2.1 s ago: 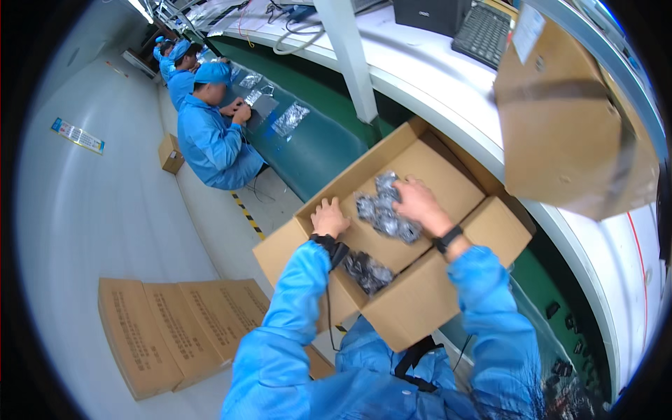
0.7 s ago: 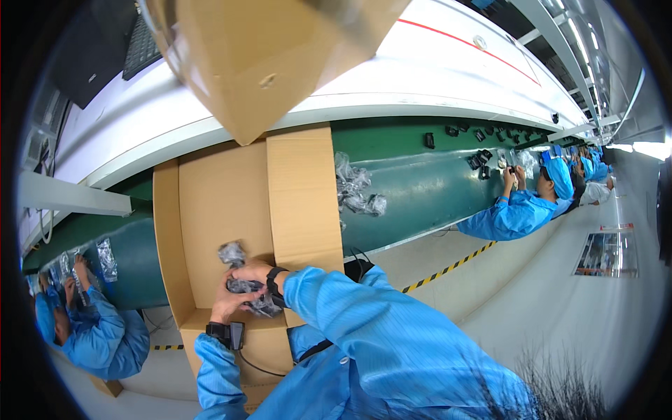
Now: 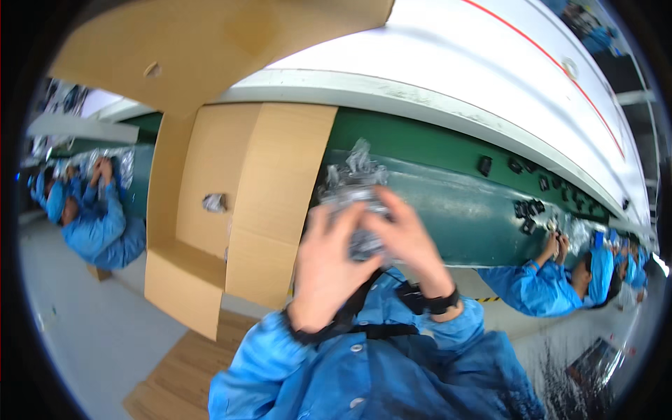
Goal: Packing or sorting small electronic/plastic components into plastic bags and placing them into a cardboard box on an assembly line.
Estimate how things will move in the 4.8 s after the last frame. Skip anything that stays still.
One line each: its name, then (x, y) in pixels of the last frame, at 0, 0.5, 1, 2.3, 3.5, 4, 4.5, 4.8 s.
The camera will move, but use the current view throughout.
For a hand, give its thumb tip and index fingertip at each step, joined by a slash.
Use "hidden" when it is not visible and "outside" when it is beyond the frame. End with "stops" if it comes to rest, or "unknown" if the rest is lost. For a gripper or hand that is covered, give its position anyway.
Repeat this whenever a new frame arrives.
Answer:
bunch of bagged black parts: (355, 215) (399, 193) (377, 213) hidden hidden hidden hidden hidden
bunch of empty clear plastic bags: hidden hidden hidden hidden (423, 169) (435, 133) (436, 131) (454, 144)
black plastic part in clear bag: hidden hidden hidden (237, 238) (461, 201) (480, 207) (482, 182) (475, 161)
left hand: (375, 254)/(360, 205) (388, 208)/(385, 173) (196, 246)/(175, 227) (255, 246)/(258, 243) (424, 161)/(421, 159) (436, 121)/(429, 117) (451, 104)/(444, 100) (463, 147)/(462, 133)
right hand: (362, 216)/(364, 192) (406, 181)/(408, 177) (419, 138)/(418, 127) (255, 237)/(248, 228) (447, 215)/(455, 208) (452, 217)/(467, 208) (478, 187)/(475, 184) (470, 165)/(467, 160)

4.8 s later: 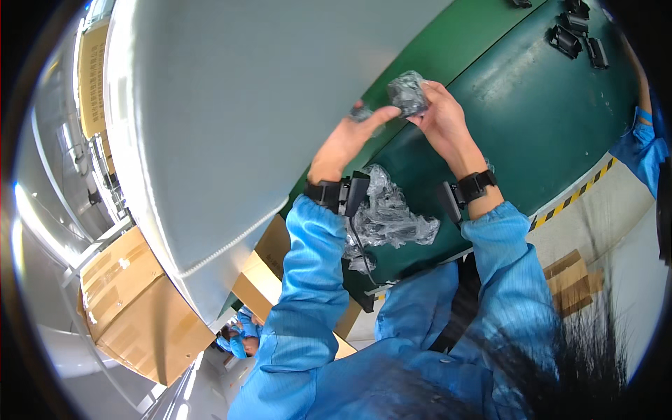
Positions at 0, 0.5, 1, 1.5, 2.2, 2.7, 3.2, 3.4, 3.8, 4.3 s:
bunch of empty clear plastic bags: (362, 113) (345, 81) (382, 118) (356, 149) (352, 134) (318, 142) (323, 150) hidden hidden hidden
black plastic part in clear bag: (407, 92) (400, 55) (391, 22) (391, 22) hidden hidden hidden hidden hidden hidden
black plastic part in clear bag: (464, 166) (464, 166) (464, 162) (473, 139) (388, 103) (326, 112) hidden hidden hidden hidden
left hand: (374, 101)/(355, 85) (298, 66)/(310, 77) (384, 142)/(373, 116) (360, 124)/(345, 108) (336, 101)/(328, 97) (295, 106)/(297, 104) (284, 105)/(285, 99) (279, 114)/(280, 106) (292, 113)/(289, 110) (303, 143)/(299, 141)
right hand: (425, 84)/(416, 82) (496, 157)/(495, 151) (465, 176)/(467, 161) (472, 146)/(472, 146) (405, 97)/(386, 103) (352, 108)/(347, 112) (374, 178)/(373, 176) (371, 158)/(369, 158) (405, 55)/(406, 54) (422, 1)/(417, 4)

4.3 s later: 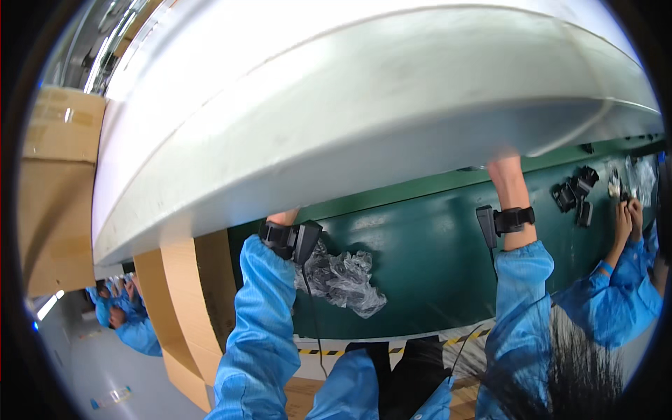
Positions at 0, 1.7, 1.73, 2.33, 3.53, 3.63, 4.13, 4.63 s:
bunch of empty clear plastic bags: hidden (258, 215) (261, 214) (330, 211) (257, 236) (261, 274) (288, 262) (286, 208)
black plastic part in clear bag: hidden (298, 207) (298, 204) (337, 174) (331, 189) stops
black plastic part in clear bag: hidden hidden hidden hidden (301, 250) (301, 250) (316, 221) (305, 203)
left hand: (315, 154)/(310, 151) (251, 207)/(245, 196) (252, 209)/(247, 197) (346, 189)/(335, 180) (244, 238)/(242, 240) (238, 266)/(240, 258) (294, 270)/(278, 252) (290, 196)/(283, 186)
right hand: (496, 115)/(491, 114) (319, 203)/(324, 194) (324, 201)/(328, 191) (362, 169)/(359, 163) (338, 238)/(330, 224) (321, 254)/(315, 239) (328, 204)/(320, 204) (317, 180)/(309, 169)

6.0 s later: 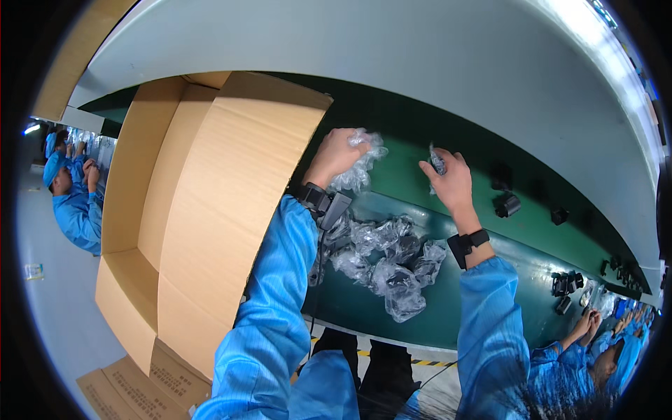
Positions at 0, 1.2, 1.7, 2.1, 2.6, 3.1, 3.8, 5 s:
bunch of empty clear plastic bags: (359, 160) (277, 369) (293, 362) (317, 350) (385, 311) (396, 243) (417, 143) (382, 180)
black plastic part in clear bag: hidden hidden (388, 263) (388, 263) (385, 279) (437, 261) (438, 161) (553, 229)
black plastic part in clear bag: hidden hidden hidden hidden hidden hidden (433, 256) (419, 168)
left hand: (371, 142)/(364, 133) (281, 381)/(277, 378) outside unknown
right hand: (436, 161)/(441, 152) (499, 169)/(497, 167) (465, 365)/(461, 362) (496, 301)/(484, 318) (404, 298)/(416, 287) (459, 246)/(454, 254) (448, 237)/(451, 223) (423, 176)/(415, 165)

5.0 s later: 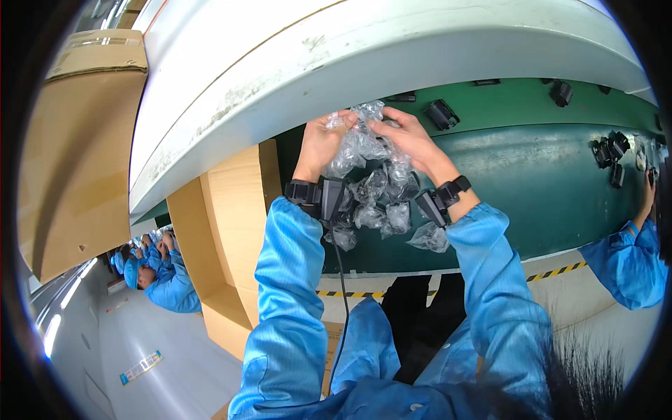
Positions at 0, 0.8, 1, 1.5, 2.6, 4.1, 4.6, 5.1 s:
bunch of empty clear plastic bags: (346, 145) (333, 133) (322, 135) (378, 153) (361, 175) (349, 182) (364, 172) (353, 157)
black plastic part in clear bag: (372, 118) (359, 122) (359, 122) (359, 122) (359, 122) hidden hidden hidden
black plastic part in clear bag: hidden (400, 169) (397, 173) (399, 133) (371, 140) hidden hidden hidden
black plastic part in clear bag: hidden (401, 190) (401, 190) (401, 190) (401, 190) (394, 148) (372, 141) hidden
left hand: (353, 113)/(355, 114) (308, 95)/(308, 91) (298, 106)/(299, 100) (394, 136)/(387, 123) (355, 165)/(365, 155) (371, 173)/(353, 160) (346, 131)/(344, 129) (354, 123)/(340, 107)
right hand: (374, 122)/(370, 116) (401, 161)/(408, 152) (393, 167)/(399, 163) (411, 123)/(410, 133) (428, 147)/(431, 147) (411, 141)/(403, 142) (381, 129)/(381, 126) (400, 91)/(397, 89)

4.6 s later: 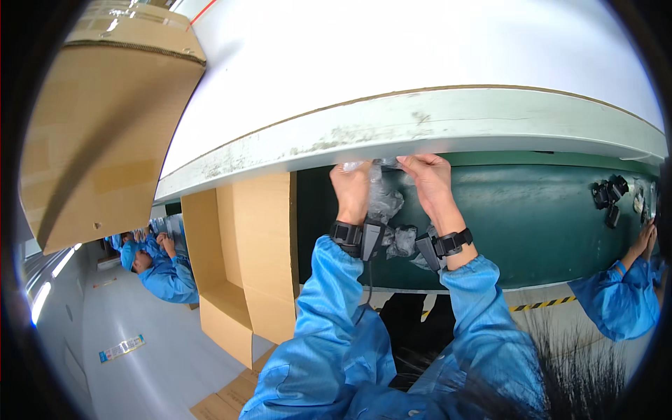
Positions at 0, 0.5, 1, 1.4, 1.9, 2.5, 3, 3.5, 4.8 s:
bunch of empty clear plastic bags: (380, 192) (372, 177) (373, 178) (391, 166) (393, 177) (368, 172) (348, 168) (381, 182) hidden
black plastic part in clear bag: (437, 229) (437, 229) (437, 229) (437, 229) (437, 229) (437, 229) (439, 219) (443, 173) hidden
left hand: (369, 152)/(367, 149) (378, 145)/(366, 128) (392, 152)/(378, 136) (396, 143)/(387, 133) (394, 138)/(382, 127) (380, 130)/(371, 119) (330, 113)/(331, 108) (362, 142)/(363, 134) (301, 133)/(293, 125)
right hand: (403, 155)/(402, 152) (424, 122)/(422, 119) (421, 112)/(416, 108) (424, 109)/(422, 104) (416, 123)/(416, 110) (476, 147)/(464, 140) (439, 229)/(443, 208) (454, 180)/(452, 164) (409, 156)/(401, 151)

